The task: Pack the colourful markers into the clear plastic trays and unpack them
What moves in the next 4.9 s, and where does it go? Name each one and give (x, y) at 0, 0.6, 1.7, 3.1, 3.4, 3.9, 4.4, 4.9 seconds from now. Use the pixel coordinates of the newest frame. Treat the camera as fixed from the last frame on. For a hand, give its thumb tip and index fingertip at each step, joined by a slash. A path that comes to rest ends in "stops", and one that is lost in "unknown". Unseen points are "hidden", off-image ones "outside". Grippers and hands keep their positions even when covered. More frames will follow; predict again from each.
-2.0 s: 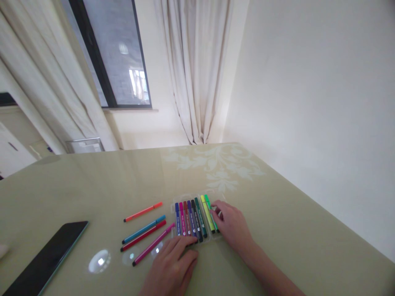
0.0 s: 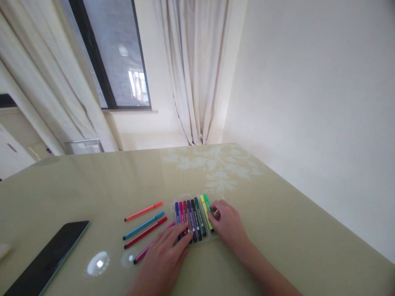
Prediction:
light blue marker: (144, 225) (147, 224) (219, 213) (214, 210) stops
orange marker: (143, 211) (143, 211) (143, 211) (148, 212) (187, 224) (223, 206) (220, 212) (218, 210)
left hand: (182, 245)/(193, 233) (144, 221)/(147, 221) (189, 249)/(192, 244) (141, 215)/(142, 216) (180, 233)/(179, 228) (190, 253)/(195, 237) (189, 250)/(195, 238) (157, 235)/(153, 237)
right hand: (211, 210)/(209, 212) (209, 211)/(208, 214) (216, 204)/(214, 204) (213, 211)/(212, 213) (192, 225)/(190, 229) (219, 204)/(215, 201) (219, 209)/(218, 216) (217, 208)/(216, 212)

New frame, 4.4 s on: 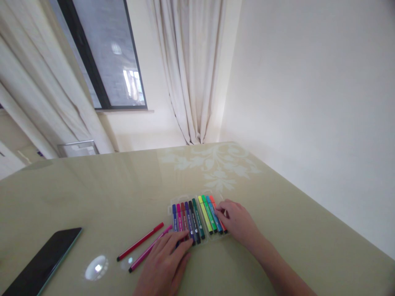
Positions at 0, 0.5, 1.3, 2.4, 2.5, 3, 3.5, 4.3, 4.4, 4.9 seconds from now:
pink marker: (150, 248) (156, 242) (218, 211) (225, 206) (228, 210) (224, 206) (224, 206) (221, 201) stops
red marker: (140, 242) (140, 242) (140, 242) (140, 242) (140, 242) (140, 242) (140, 242) (170, 244) (181, 257) (212, 216)
left hand: (187, 253)/(194, 240) (155, 239)/(151, 241) (187, 248)/(188, 238) (186, 252)/(191, 239) (186, 253)/(191, 239) (186, 252)/(191, 239) (185, 252)/(192, 239) (172, 226)/(174, 224) (181, 233)/(183, 228) (186, 247)/(190, 237)
right hand: (217, 209)/(217, 216) (215, 208)/(215, 212) (213, 201)/(208, 205) (223, 203)/(222, 205) (225, 203)/(224, 204) (224, 204)/(225, 208) (221, 202)/(224, 213) (192, 229)/(191, 226) (184, 241)/(184, 237) (209, 206)/(205, 208)

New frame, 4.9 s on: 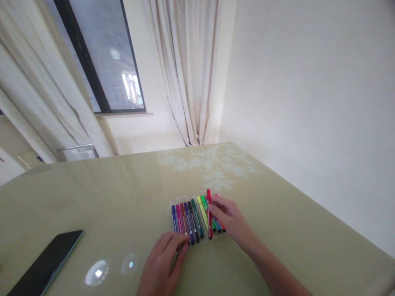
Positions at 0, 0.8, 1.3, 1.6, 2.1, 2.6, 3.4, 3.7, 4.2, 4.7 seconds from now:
bright green marker: (206, 206) (206, 206) (206, 206) (206, 206) (206, 206) (206, 206) (205, 215) (206, 216) (207, 213) (205, 210)
red marker: (209, 214) (219, 210) (220, 211) (221, 212) hidden hidden hidden hidden hidden (224, 220)
right hand: (207, 206)/(204, 208) (220, 205)/(217, 207) (221, 209)/(216, 212) (222, 213)/(217, 207) (212, 202)/(206, 199) (206, 201)/(201, 197) (200, 197)/(202, 197) (202, 196)/(202, 197) (204, 194)/(204, 195) (205, 192)/(205, 190)

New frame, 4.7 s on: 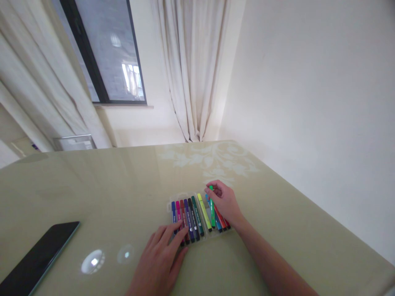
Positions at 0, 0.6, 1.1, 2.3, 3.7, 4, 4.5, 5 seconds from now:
right hand: (206, 189)/(206, 187) (203, 198)/(203, 195) (209, 211)/(206, 202) (217, 242)/(205, 211) (216, 233)/(207, 221) (214, 224)/(207, 209) stops

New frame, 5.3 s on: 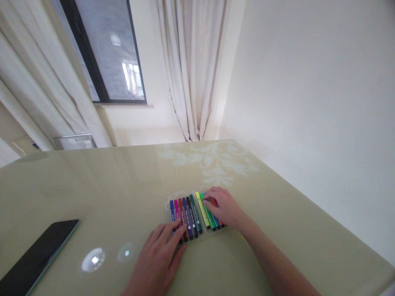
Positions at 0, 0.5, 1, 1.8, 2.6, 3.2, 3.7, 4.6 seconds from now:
left hand: (181, 244)/(187, 226) (182, 244)/(187, 225) (181, 244)/(188, 226) (181, 245)/(187, 226) (177, 240)/(176, 215) (177, 240)/(176, 216) (173, 227)/(167, 206) (168, 221)/(162, 199)
right hand: (205, 203)/(202, 202) (195, 196)/(197, 194) (200, 194)/(201, 191) (204, 212)/(200, 207) (216, 196)/(212, 192) (216, 194)/(213, 197) (213, 191)/(210, 188) (216, 187)/(214, 171)

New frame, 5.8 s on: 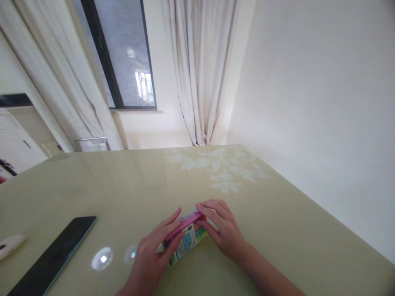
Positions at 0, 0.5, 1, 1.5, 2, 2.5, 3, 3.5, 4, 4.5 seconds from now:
clear plastic marker case: (187, 234) (187, 238) (188, 242) (191, 245) (192, 248) (203, 227) (240, 195) (241, 197) (241, 197) (226, 199)
left hand: (180, 234)/(184, 219) (180, 238)/(188, 224) (186, 236)/(182, 215) (188, 239)/(184, 234) (185, 240)/(184, 227) (182, 243)/(183, 213) (182, 238)/(184, 219) (182, 235)/(177, 245) (184, 238)/(169, 258) (186, 237)/(180, 242)
right hand: (201, 222)/(195, 206) (201, 219)/(194, 209) (204, 226)/(198, 213) (191, 250)/(173, 240) (190, 254)/(173, 242) (179, 240)/(180, 227) (230, 204)/(220, 193) (206, 219)/(207, 223) (216, 207)/(216, 210) (218, 206)/(226, 193)

